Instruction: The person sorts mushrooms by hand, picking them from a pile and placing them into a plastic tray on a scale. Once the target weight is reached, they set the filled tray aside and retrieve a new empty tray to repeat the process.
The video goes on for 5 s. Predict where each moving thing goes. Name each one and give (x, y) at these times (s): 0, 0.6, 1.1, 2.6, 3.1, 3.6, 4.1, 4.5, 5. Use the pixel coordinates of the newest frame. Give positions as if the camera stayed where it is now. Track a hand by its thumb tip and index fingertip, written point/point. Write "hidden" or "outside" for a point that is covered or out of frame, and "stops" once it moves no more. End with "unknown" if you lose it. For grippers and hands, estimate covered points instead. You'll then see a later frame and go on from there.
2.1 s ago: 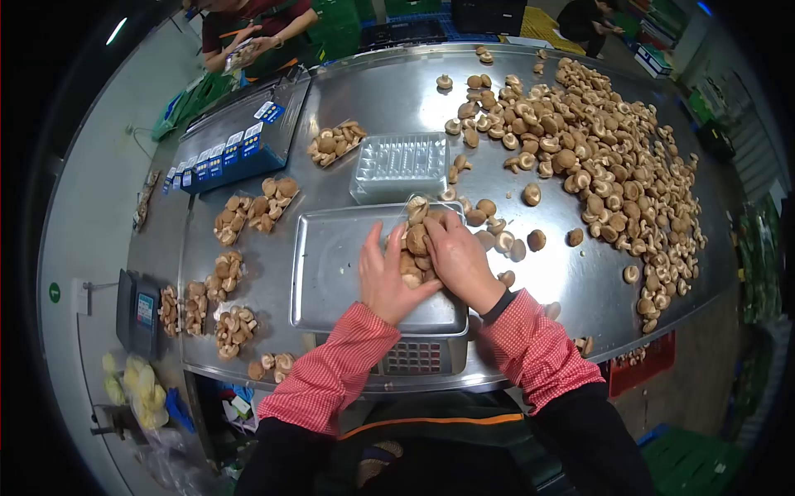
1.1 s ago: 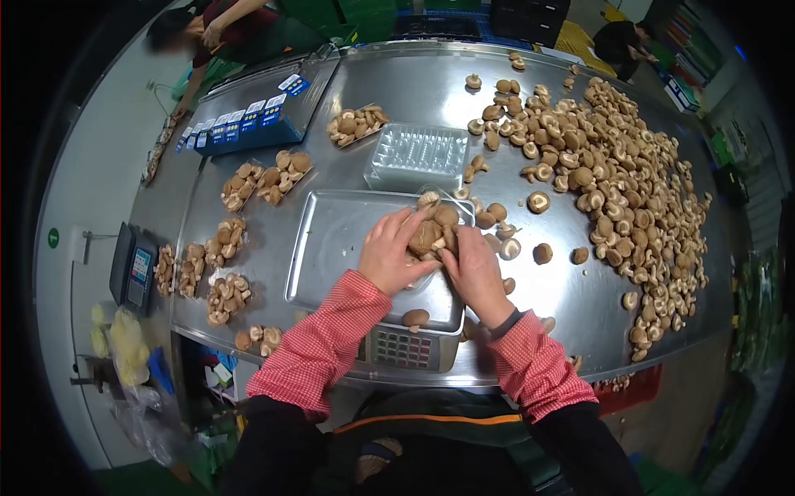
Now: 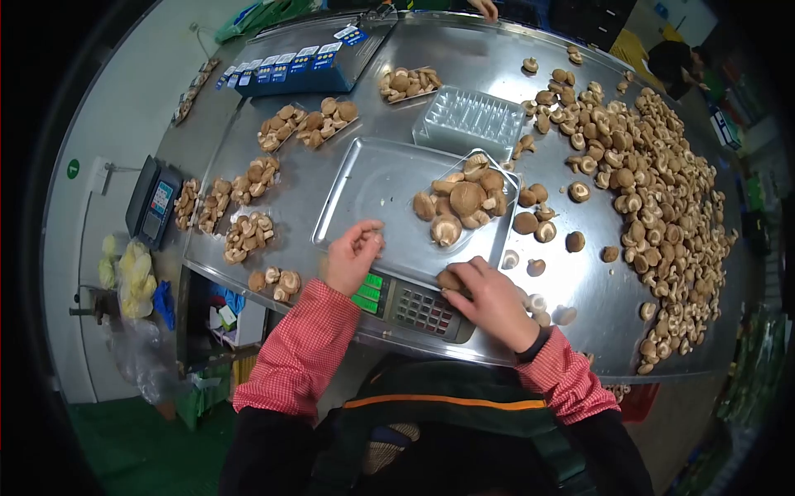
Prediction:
clear plastic mushroom tray: (462, 202) (464, 194) (453, 197) (346, 82) (403, 79) (411, 80) stops
clear plastic mushroom tray: hidden hidden hidden (468, 109) (467, 107) (468, 102) (547, 250) (629, 349) (654, 283)
large brown mushroom: (467, 198) (467, 198) (467, 198) (337, 74) hidden hidden hidden hidden hidden
brown-capped mushroom: (450, 280) (481, 181) (477, 186) (362, 64) (419, 66) (428, 70) hidden hidden hidden
left hand: (378, 237)/(380, 223) (452, 233)/(459, 178) (399, 240)/(388, 219) (321, 119)/(318, 104) (382, 99)/(372, 91) (381, 88)/(373, 88) (498, 211)/(507, 213) (615, 248)/(609, 217) (620, 269)/(642, 223)
right hand: (450, 291)/(456, 271) (485, 192)/(499, 180) (515, 185)/(517, 177) (475, 143)/(480, 143) (472, 142)/(473, 139) (477, 142)/(474, 135) (524, 246)/(559, 213) (644, 357)/(648, 355) (662, 293)/(661, 290)

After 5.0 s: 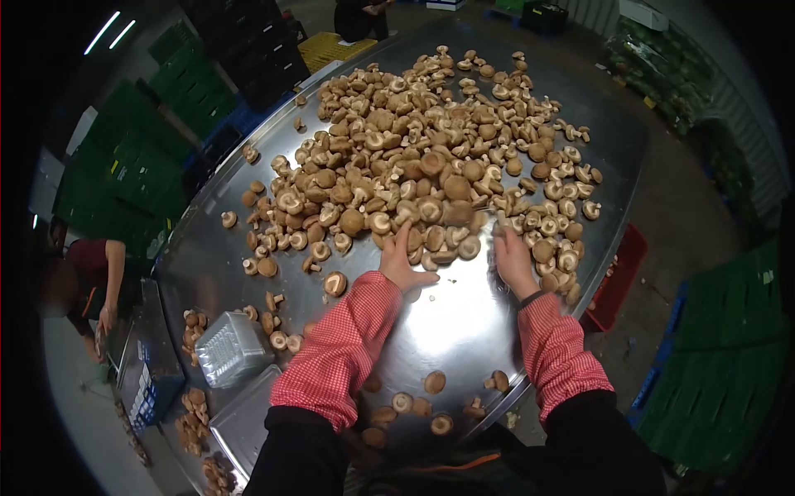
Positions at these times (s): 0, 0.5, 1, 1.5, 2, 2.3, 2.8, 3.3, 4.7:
clear plastic mushroom tray: (478, 246) (453, 282) (397, 356) (277, 429) (254, 436) (253, 442) stops
brown mushroom: hidden hidden hidden hidden (308, 382) (260, 435) hidden hidden hidden
small brown mushroom: hidden hidden hidden hidden hidden hidden (367, 354) (320, 405) hidden
left hand: (435, 283)/(406, 221) (462, 320)/(424, 267) (351, 332)/(351, 317) (268, 403)/(256, 383) (250, 429)/(234, 407) (243, 437)/(226, 423) (288, 483)/(270, 474) (287, 475)/(260, 464) (290, 452)/(244, 434)
right hand: (498, 237)/(496, 232) (475, 268)/(461, 267) (436, 321)/(420, 325) (312, 420)/(318, 412) (312, 390)/(308, 365) (272, 435)/(253, 426) (369, 368)/(369, 352) (320, 414)/(315, 397) (267, 436)/(250, 430)

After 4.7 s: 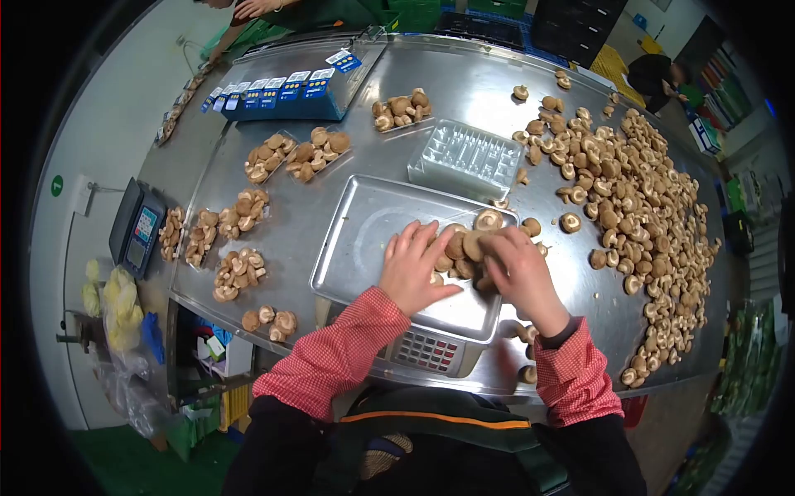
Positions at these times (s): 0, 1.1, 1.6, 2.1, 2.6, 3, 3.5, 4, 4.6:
clear plastic mushroom tray: (465, 250) (452, 258) stops
wide brown mushroom: hidden (466, 249) (433, 242) (440, 242) (452, 247) (442, 241) (437, 238) stops
left hand: (452, 284)/(447, 229) (345, 264)/(349, 254) (397, 277)/(390, 258) (408, 270)/(405, 240) (398, 255)/(404, 232) (399, 256)/(403, 236) (400, 255)/(403, 234) (357, 271)/(357, 254) (391, 270)/(390, 261)
right hand: (494, 258)/(489, 238) (477, 269)/(491, 248) (441, 242)/(440, 229) (449, 253)/(452, 248) (451, 229)/(447, 218) (445, 226)/(439, 220) (438, 231)/(441, 226) (525, 250)/(519, 245) (505, 261)/(503, 248)

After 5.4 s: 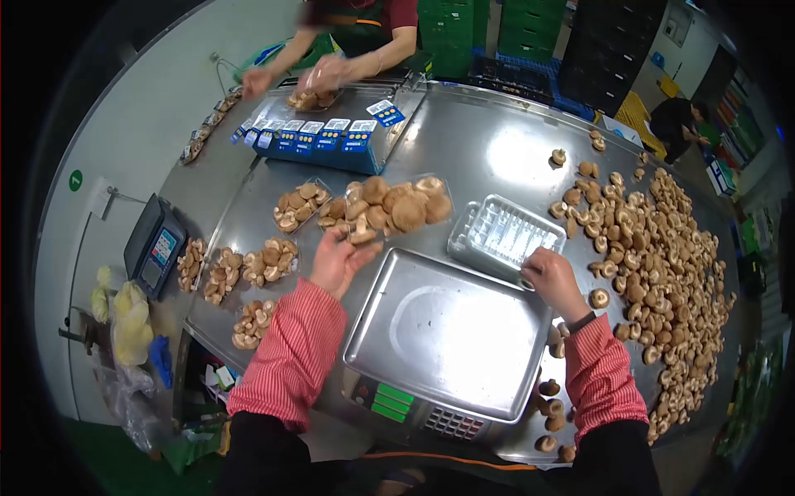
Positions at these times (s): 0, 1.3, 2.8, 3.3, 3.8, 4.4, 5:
clear plastic mushroom tray: (397, 207) (313, 103) stops
clear plastic mushroom tray: (515, 236) (516, 241) (643, 331) (628, 351) (592, 377) (497, 335) (505, 343)
brown mushroom: hidden hidden hidden hidden hidden (565, 348) (512, 336)
left hand: (354, 243)/(353, 226) (418, 259)/(425, 252) (629, 342)/(645, 292) (629, 381)/(650, 346) (627, 355)/(615, 337) (507, 324)/(518, 300) (502, 377)/(514, 319)
right hand: (526, 273)/(527, 273) (525, 277)/(530, 277) (661, 345)/(661, 341) (645, 361)/(635, 354) (626, 382)/(613, 372) (561, 361)/(576, 348) (516, 353)/(526, 335)

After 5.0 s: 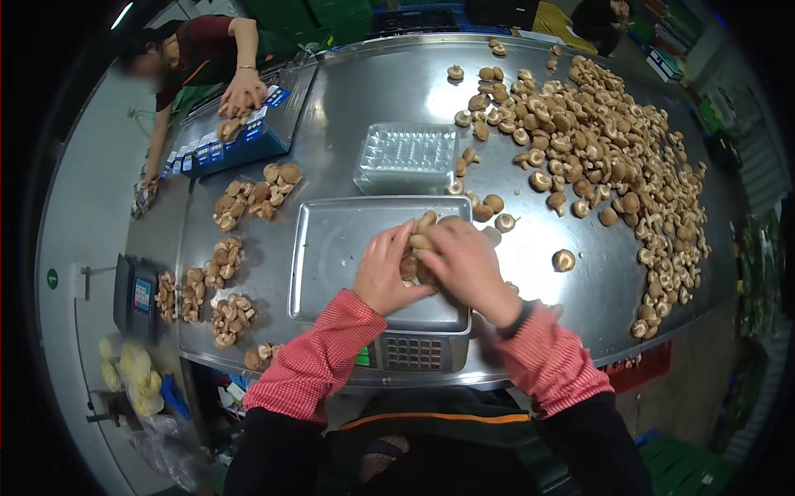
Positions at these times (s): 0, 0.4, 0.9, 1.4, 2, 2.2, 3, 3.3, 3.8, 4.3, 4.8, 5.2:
clear plastic mushroom tray: (422, 252) (419, 252) (418, 255) (418, 255) (418, 255) (413, 256) (413, 255) (408, 253) (396, 256) (385, 254) (310, 147) (341, 141)
brown stemmed mushroom: hidden (488, 237) (458, 263) (452, 260) (452, 260) (450, 262) (440, 270) (432, 270) (418, 270) (403, 269) (326, 144) hidden
brown-capped mushroom: hidden hidden hidden hidden hidden hidden (455, 256) (435, 248) (403, 236) (401, 248) (316, 140) hidden
left hand: (431, 286)/(413, 222) (404, 272)/(378, 215) (419, 266)/(393, 212) (320, 243)/(318, 225) (372, 311)/(363, 300) (379, 301)/(370, 292) (369, 292)/(366, 283) (369, 294)/(367, 282) (368, 289)/(362, 279) (348, 280)/(343, 265) (291, 181)/(285, 173) (322, 165)/(317, 161)
right hand: (424, 254)/(427, 232) (496, 243)/(501, 222) (475, 274)/(474, 253) (506, 263)/(501, 248) (474, 220)/(469, 207) (467, 225)/(463, 212) (468, 256)/(459, 243) (383, 256)/(381, 245) (422, 248)/(412, 229) (439, 206)/(438, 206) (420, 178)/(422, 174) (421, 181)/(421, 176)

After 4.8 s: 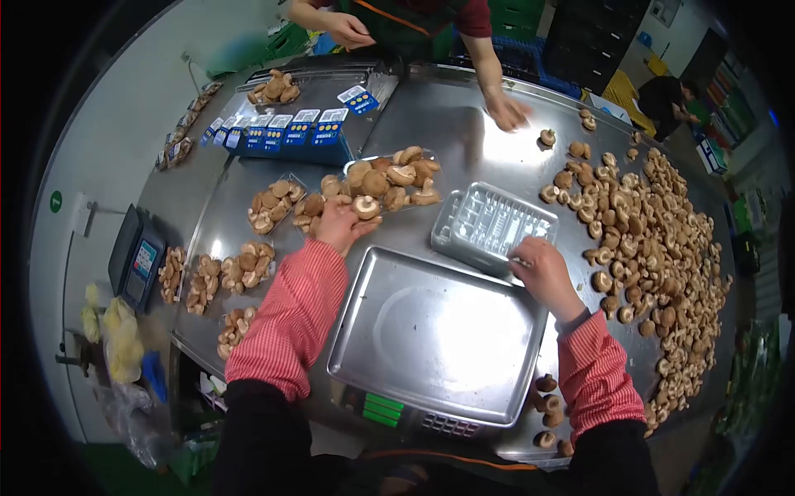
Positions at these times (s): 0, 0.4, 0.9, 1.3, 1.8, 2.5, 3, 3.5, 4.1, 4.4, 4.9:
clear plastic mushroom tray: (393, 181) (419, 178) (425, 173) stops
clear plastic mushroom tray: (503, 224) (505, 225) (507, 235) (510, 237) (543, 256) (647, 388) (657, 337) (640, 332) (610, 376) (583, 351) (513, 339)
left hand: (359, 213)/(353, 199) (391, 198)/(384, 189) (379, 196)/(367, 181) (390, 264)/(392, 251) (475, 315)/(474, 295) (597, 326)/(609, 271) (599, 315)/(624, 267) (635, 358)/(648, 312) (628, 352)/(620, 322) (597, 342)/(597, 307) (514, 337)/(530, 294)
right hand: (513, 265)/(517, 262) (511, 267)/(513, 262) (511, 266)/(515, 266) (509, 267)/(510, 265) (524, 302)/(527, 295) (661, 381)/(663, 376) (667, 338)/(667, 334) (652, 330)/(643, 327) (631, 371)/(620, 363) (633, 345)/(632, 338) (629, 331)/(631, 324)

